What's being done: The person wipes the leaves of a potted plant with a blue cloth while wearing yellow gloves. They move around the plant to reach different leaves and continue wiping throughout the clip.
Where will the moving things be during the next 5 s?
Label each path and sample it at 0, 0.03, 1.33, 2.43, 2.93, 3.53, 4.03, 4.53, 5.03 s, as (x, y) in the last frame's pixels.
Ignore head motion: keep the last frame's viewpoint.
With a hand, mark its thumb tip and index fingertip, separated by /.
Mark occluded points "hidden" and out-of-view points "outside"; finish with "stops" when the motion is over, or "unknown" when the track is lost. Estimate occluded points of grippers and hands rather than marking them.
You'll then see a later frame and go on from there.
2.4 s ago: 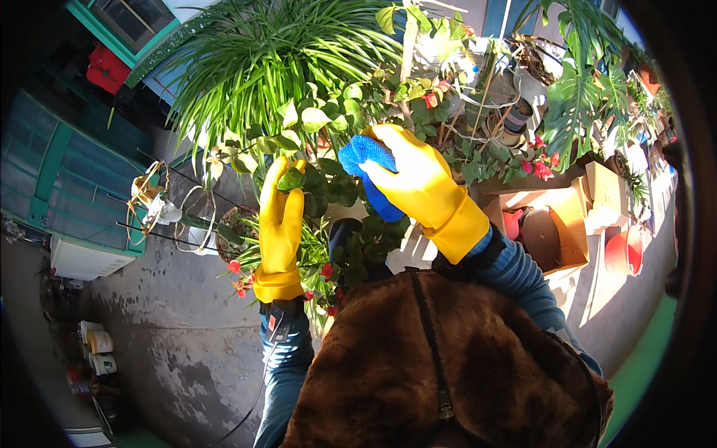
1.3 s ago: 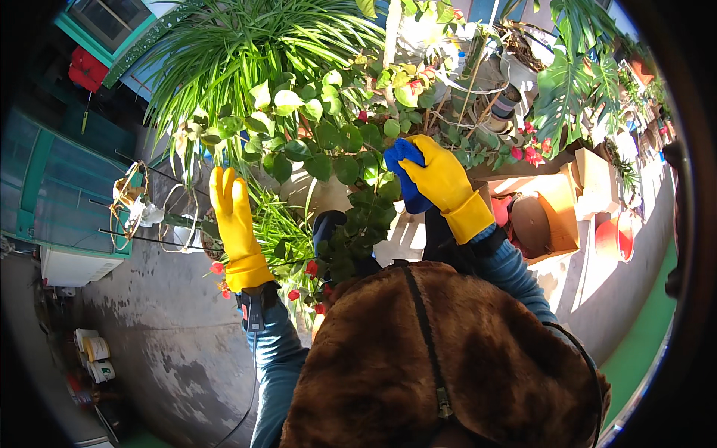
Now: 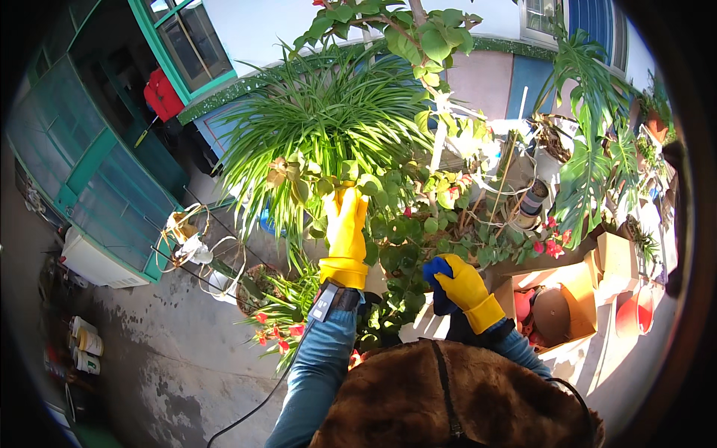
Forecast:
blue cloth: (440, 280) (441, 281) (436, 284) (439, 282) (370, 260) (341, 256) (352, 243) (348, 234) (333, 264)
left hand: (350, 199)/(346, 188) (354, 199)/(348, 188) (330, 236)/(309, 217) (261, 227)/(272, 207) (277, 256)/(295, 226) (307, 281)/(329, 244) (302, 276)/(321, 241) (319, 281)/(325, 241) (362, 285)/(332, 240)
right hand: (436, 275)/(438, 256) (435, 275)/(437, 257) (434, 280)/(436, 263) (436, 279)/(436, 259) (375, 258)/(362, 230) (345, 258)/(339, 232) (352, 242)/(356, 223) (353, 240)/(350, 213) (335, 267)/(339, 249)

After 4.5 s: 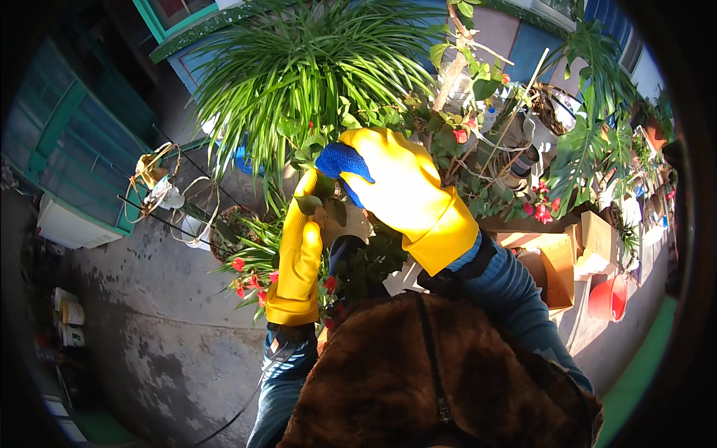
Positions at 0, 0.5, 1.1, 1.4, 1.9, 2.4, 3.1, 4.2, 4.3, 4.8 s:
blue cloth: (344, 168) (328, 202) (364, 183) (351, 205) (339, 222) (333, 211) (361, 186) (382, 205) (378, 191) (344, 211)
left hand: (313, 223)/(315, 176) (357, 229)/(323, 175) (280, 201)/(296, 167) (323, 208)/(292, 171) (265, 194)/(289, 162) (300, 199)/(281, 168) (269, 194)/(276, 165) (246, 206)/(287, 157) (252, 204)/(286, 160) (250, 210)/(293, 159)
right hand: (350, 175)/(348, 144) (329, 207)/(334, 185) (367, 185)/(367, 151) (355, 207)/(354, 178) (354, 226)/(356, 215) (340, 219)/(341, 194) (366, 192)/(371, 163) (380, 199)/(387, 182) (375, 193)/(385, 172) (347, 216)/(358, 201)

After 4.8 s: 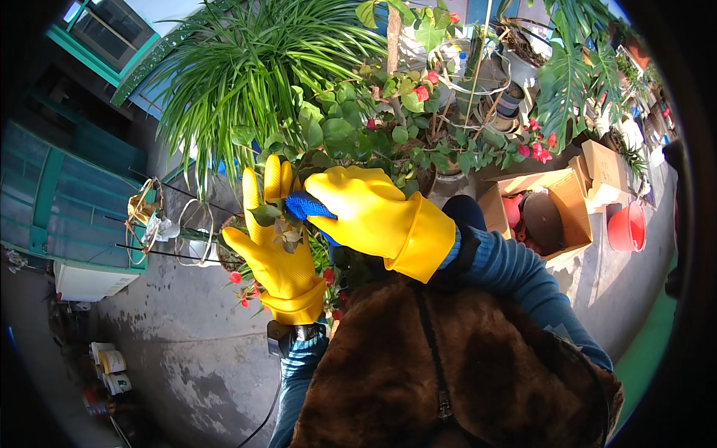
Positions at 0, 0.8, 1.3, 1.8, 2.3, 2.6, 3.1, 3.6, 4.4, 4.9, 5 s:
blue cloth: (309, 209) (355, 188) (360, 183) (358, 182) (335, 180) (318, 178) (341, 167) (338, 164) (332, 171) (305, 165) (300, 164)
left hand: (215, 236)/(249, 170) (201, 201)/(222, 169) (256, 179)/(262, 159) (271, 164)/(266, 144) (314, 196)/(288, 173) (307, 188)/(300, 164) (318, 194)/(297, 167) (307, 196)/(300, 169) (291, 189)/(292, 167) (281, 192)/(287, 166) (287, 194)/(294, 169)
right hand: (314, 212)/(320, 196) (351, 182)/(357, 165) (354, 178)/(359, 160) (354, 178)/(354, 156) (340, 182)/(330, 150) (331, 187)/(324, 159) (349, 171)/(343, 142) (349, 173)/(345, 145) (336, 172)/(335, 144) (313, 176)/(312, 148) (309, 174)/(308, 146)

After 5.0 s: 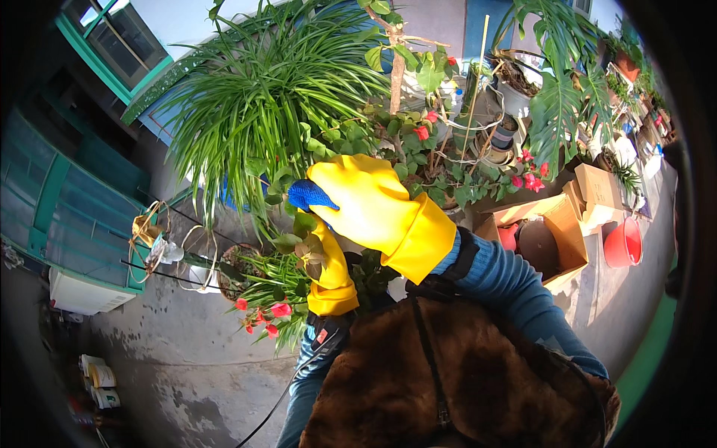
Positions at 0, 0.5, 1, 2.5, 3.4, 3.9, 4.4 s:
blue cloth: (310, 197) (311, 204) (354, 191) (338, 191) (331, 214) (361, 204) (353, 217)
left hand: (294, 225)/(301, 202) (309, 224)/(298, 213) (274, 212)/(276, 187) (278, 225)/(289, 195) (331, 225)/(303, 211) (283, 226)/(291, 195) (286, 224)/(290, 200)
right hand: (319, 206)/(319, 180) (321, 211)/(320, 186) (351, 192)/(353, 163) (341, 193)/(349, 178) (337, 219)/(344, 207) (360, 203)/(370, 189) (350, 214)/(362, 204)

